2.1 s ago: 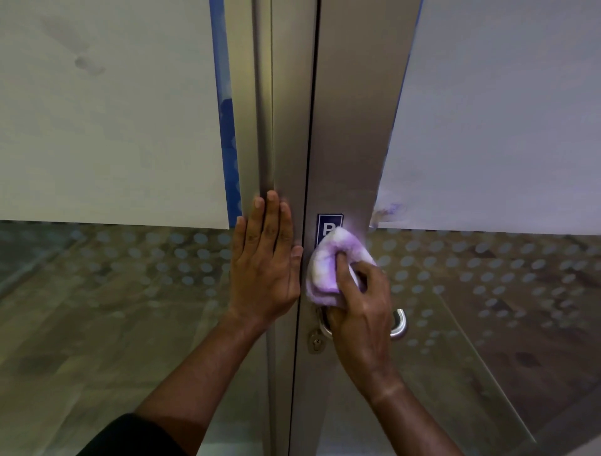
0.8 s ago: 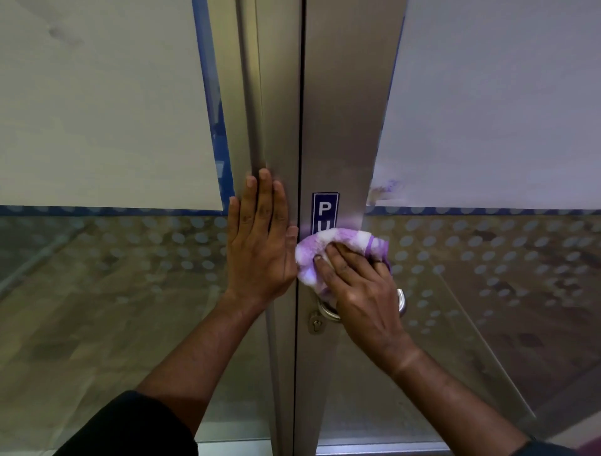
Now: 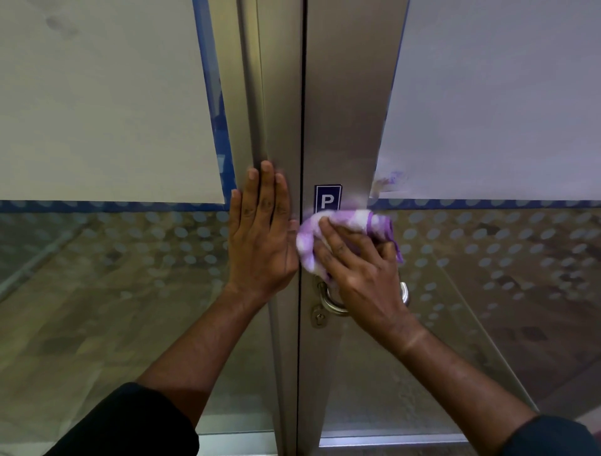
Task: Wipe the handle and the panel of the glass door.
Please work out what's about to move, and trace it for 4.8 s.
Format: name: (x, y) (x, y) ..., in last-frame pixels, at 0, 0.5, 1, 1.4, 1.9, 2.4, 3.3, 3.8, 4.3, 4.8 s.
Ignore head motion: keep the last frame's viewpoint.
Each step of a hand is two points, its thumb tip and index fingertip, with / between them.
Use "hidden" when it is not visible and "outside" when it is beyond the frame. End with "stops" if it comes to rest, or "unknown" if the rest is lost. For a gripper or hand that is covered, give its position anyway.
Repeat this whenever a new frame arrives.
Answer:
purple and white towel: (342, 239) (347, 248) (354, 251) (456, 238) (358, 256) (330, 266) (325, 266) (320, 260) (332, 239) (335, 233)
right hand: (331, 255)/(319, 234) (335, 264)/(318, 246) (341, 267)/(327, 260) (440, 255)/(453, 234) (361, 294)/(360, 262) (337, 291)/(334, 271) (332, 287)/(333, 271) (323, 278)/(325, 263) (340, 255)/(335, 233) (334, 258)/(342, 223)

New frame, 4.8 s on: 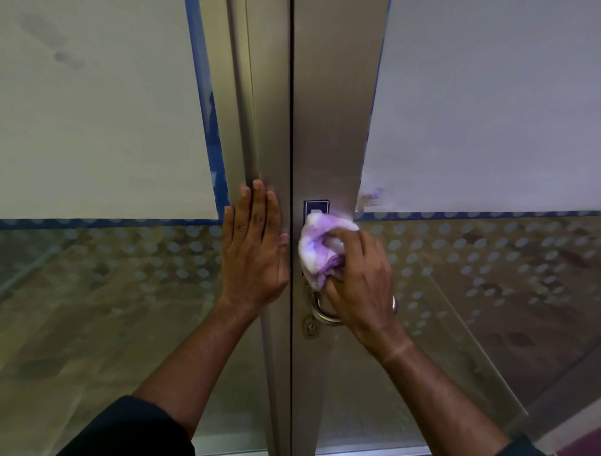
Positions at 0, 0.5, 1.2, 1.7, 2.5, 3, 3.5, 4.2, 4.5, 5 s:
purple and white towel: (324, 245) (337, 263) (367, 261) (335, 257) (339, 267) (340, 260) (339, 240) (344, 249) (332, 250) (414, 251)
right hand: (324, 270)/(330, 236) (352, 279)/(339, 249) (376, 284)/(371, 259) (326, 291)/(336, 252) (328, 296)/(326, 263) (323, 291)/(328, 257) (323, 268)/(324, 235) (337, 274)/(331, 249) (323, 269)/(320, 251) (404, 264)/(406, 247)

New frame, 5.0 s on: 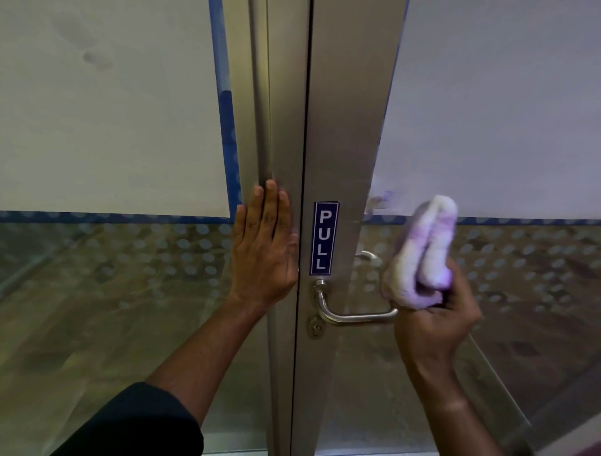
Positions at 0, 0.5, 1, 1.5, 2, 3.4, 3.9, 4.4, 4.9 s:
purple and white towel: (423, 254) (417, 275) (408, 274) (394, 275) (403, 291) (348, 307) (399, 338) (381, 304) (331, 281)
left hand: (291, 227)/(277, 187) (291, 227)/(276, 188) (290, 228)/(276, 189) (288, 233)/(274, 188) (289, 230)/(274, 191) (290, 232)/(275, 191) (291, 233)/(276, 193) (291, 232)/(276, 191) (269, 267)/(236, 211)
right hand: (413, 266)/(415, 250) (420, 294)/(419, 289) (401, 295)/(408, 282) (396, 295)/(389, 288) (387, 295)/(391, 276) (332, 287)/(336, 303) (395, 330)/(392, 321) (369, 321)/(375, 298) (353, 288)/(343, 259)

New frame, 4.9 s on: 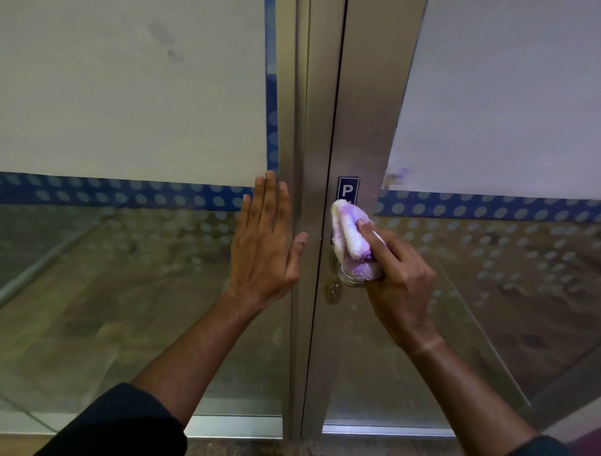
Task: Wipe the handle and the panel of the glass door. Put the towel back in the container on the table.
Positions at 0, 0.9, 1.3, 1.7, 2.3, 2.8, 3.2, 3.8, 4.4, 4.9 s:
purple and white towel: (352, 241) (112, 347) hidden hidden hidden hidden hidden hidden hidden hidden
left hand: (301, 228)/(276, 179) (39, 414)/outside unknown
right hand: (371, 247)/(362, 222) (148, 344)/(98, 317) unknown

